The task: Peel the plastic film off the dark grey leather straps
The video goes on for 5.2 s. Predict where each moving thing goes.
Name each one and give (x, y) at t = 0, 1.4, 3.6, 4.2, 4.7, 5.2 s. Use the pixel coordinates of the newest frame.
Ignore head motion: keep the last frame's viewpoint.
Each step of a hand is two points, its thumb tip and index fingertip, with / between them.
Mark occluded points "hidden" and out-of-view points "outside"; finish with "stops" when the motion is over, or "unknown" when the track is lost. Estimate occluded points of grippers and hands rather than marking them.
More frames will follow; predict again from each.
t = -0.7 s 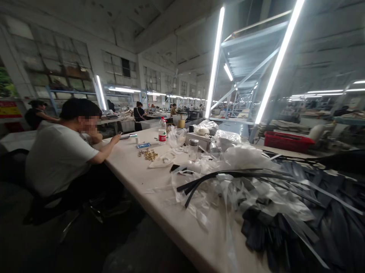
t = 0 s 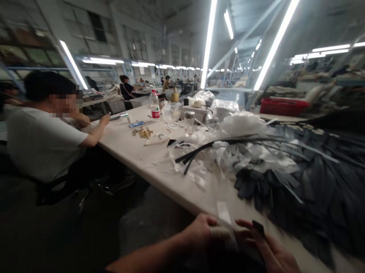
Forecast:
dark grey leather strap: (259, 231) outside outside outside (253, 260) (240, 269)
clear plastic film sleeve: (225, 218) (240, 229) (241, 233) (239, 230) (236, 219) (243, 272)
left hand: (231, 231)/(231, 234) (255, 255)/(251, 259) outside outside outside (228, 215)/(234, 221)
right hand: (252, 231)/(240, 227) outside unknown

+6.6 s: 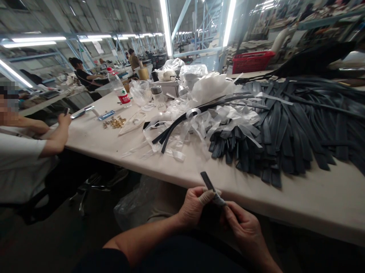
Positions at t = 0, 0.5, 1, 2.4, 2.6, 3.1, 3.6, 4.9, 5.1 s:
dark grey leather strap: (219, 200) (217, 197) (218, 196) (249, 210) (256, 214) (261, 215) (252, 198) (186, 186) (185, 187)
clear plastic film sleeve: (219, 200) (219, 198) (221, 198) (256, 218) (260, 222) (295, 259) (278, 254) (178, 174) (179, 176)
left hand: (213, 187)/(216, 187) (218, 192)/(223, 194) (216, 188)/(219, 185) (246, 192)/(248, 202) (250, 198)/(254, 197) (262, 223)/(273, 261) (252, 216)/(255, 240) (167, 155)/(174, 153) (167, 154)/(173, 151)
right hand: (221, 207)/(218, 210) (219, 203)/(215, 205) (219, 201)/(216, 206) (242, 189)/(229, 185) (248, 189)/(237, 190) (252, 171)/(241, 175) (267, 133)/(254, 141) (232, 214)/(227, 200) (218, 215)/(211, 196)

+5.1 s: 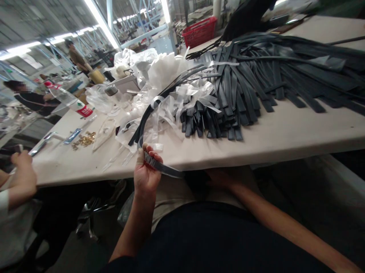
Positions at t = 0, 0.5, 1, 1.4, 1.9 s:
dark grey leather strap: (171, 172) (138, 176) (173, 194) (207, 189) (197, 190)
clear plastic film sleeve: (159, 165) (124, 173) (167, 194) (203, 189) (191, 185)
left hand: (141, 151)/(143, 145) (86, 164)/(87, 157) (160, 167)/(171, 166) (202, 199)/(200, 201) (181, 150)/(194, 159)
right hand: (209, 182)/(199, 170) (190, 184)/(188, 186) (212, 188)/(210, 190) (239, 180)/(234, 177) (260, 196)/(253, 187)

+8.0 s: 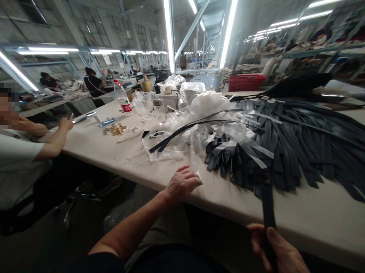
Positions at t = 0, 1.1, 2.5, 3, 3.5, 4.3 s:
dark grey leather strap: hidden (236, 202) (233, 241) (240, 253) (245, 265) (246, 253)
clear plastic film sleeve: (195, 168) (200, 182) (206, 174) (223, 216) (222, 214) (228, 209)
left hand: (198, 183)/(200, 184) (211, 203)/(211, 209) (241, 250)/(238, 246) outside outside outside

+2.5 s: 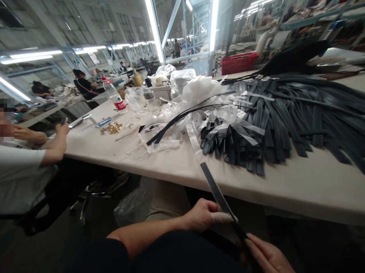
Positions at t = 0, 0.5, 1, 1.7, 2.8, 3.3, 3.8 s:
dark grey leather strap: (228, 212) (234, 221) (240, 231) (241, 220) (262, 258) (247, 241) (244, 227)
clear plastic film sleeve: (201, 158) (219, 192) (218, 190) (223, 185) (234, 207) (226, 201) (229, 195)
left hand: (233, 217)/(233, 215) (250, 250)/(248, 242) (258, 251)/(253, 245) (257, 238)/(252, 240) outside outside outside/(275, 270)

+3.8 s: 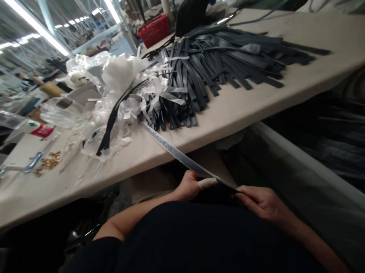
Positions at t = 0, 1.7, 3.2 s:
dark grey leather strap: (197, 168) (191, 188) (196, 189)
clear plastic film sleeve: (177, 154) (179, 179) (194, 189)
left hand: (220, 182)/(219, 181) (156, 143)/(170, 143) (185, 157)/(190, 162)
right hand: (238, 196)/(240, 205) (219, 168)/(218, 178) (174, 131)/(171, 136)

